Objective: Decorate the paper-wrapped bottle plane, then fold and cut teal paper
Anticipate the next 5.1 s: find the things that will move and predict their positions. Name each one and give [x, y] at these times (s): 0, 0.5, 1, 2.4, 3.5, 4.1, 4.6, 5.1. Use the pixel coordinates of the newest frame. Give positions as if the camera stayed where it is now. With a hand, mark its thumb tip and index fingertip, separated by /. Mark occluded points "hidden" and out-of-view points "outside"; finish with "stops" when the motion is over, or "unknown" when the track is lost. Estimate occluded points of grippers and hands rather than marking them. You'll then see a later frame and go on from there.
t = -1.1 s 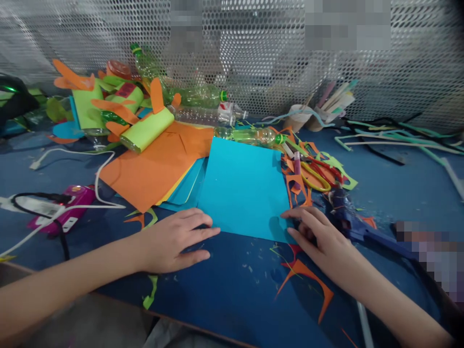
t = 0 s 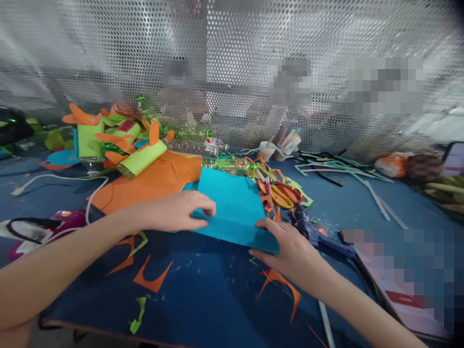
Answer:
teal paper sheet: [231, 207] [239, 142] [240, 152] [237, 162] [214, 146] [204, 163] [209, 168] [205, 169]
scissors with red and yellow handles: [283, 194] [283, 194] [283, 194] [283, 194] [284, 161] [280, 165] [277, 166] [273, 173]
left hand: [206, 221]/[208, 222] [201, 85]/[203, 84] [198, 137]/[221, 147] [236, 180]/[238, 178] [219, 162]/[224, 157] [225, 172]/[234, 173] [231, 174]/[247, 179] [229, 177]/[239, 179]
right hand: [255, 244]/[256, 230] [299, 149]/[297, 134] [279, 162]/[280, 154] [274, 170]/[274, 164] [263, 165]/[270, 168] [271, 160]/[274, 163] [276, 164]/[281, 169] [262, 169]/[265, 177]

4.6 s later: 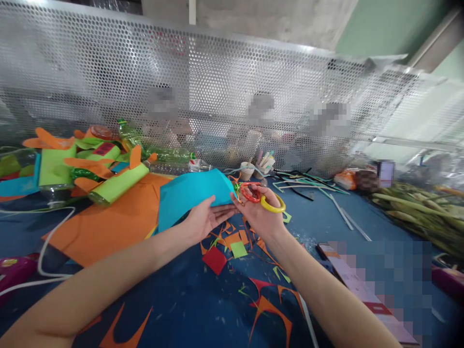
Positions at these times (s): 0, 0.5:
right hand: [256, 189]/[261, 194] [245, 193]/[248, 201]

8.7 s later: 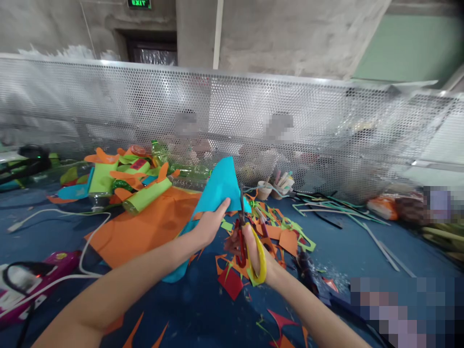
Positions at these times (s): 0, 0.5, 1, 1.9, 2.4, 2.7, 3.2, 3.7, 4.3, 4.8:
teal paper sheet: [219, 189] [215, 187] [210, 184] [214, 180] [219, 184] [223, 184] [226, 184] stops
scissors with red and yellow handles: [245, 228] [244, 228] [244, 228] [238, 235] [244, 229] [246, 227] stops
right hand: [242, 223]/[233, 241] [242, 219]/[233, 239] [242, 213]/[235, 241] [233, 224]/[229, 248] [239, 217]/[232, 240] [242, 221]/[234, 241] [245, 223]/[237, 242] stops

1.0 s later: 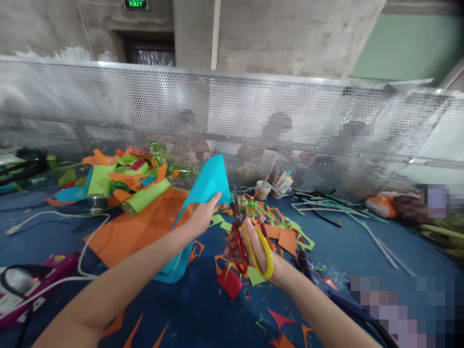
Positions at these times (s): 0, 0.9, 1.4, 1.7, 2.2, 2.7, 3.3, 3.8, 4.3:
teal paper sheet: [209, 185] [212, 181] [217, 184] [221, 184] [224, 184] stops
scissors with red and yellow handles: [243, 227] [236, 235] [243, 228] [245, 227] stops
left hand: [220, 194]/[218, 200] [219, 190]/[226, 190] [226, 195]/[230, 196] [228, 198]/[235, 201] [231, 199]/[242, 203] [231, 199]/[245, 203] [232, 199]/[246, 203] [230, 199]/[243, 200] [230, 200]/[242, 198]
right hand: [241, 213]/[233, 241] [232, 223]/[227, 248] [238, 217]/[231, 239] [240, 221]/[233, 241] [243, 223]/[235, 241] stops

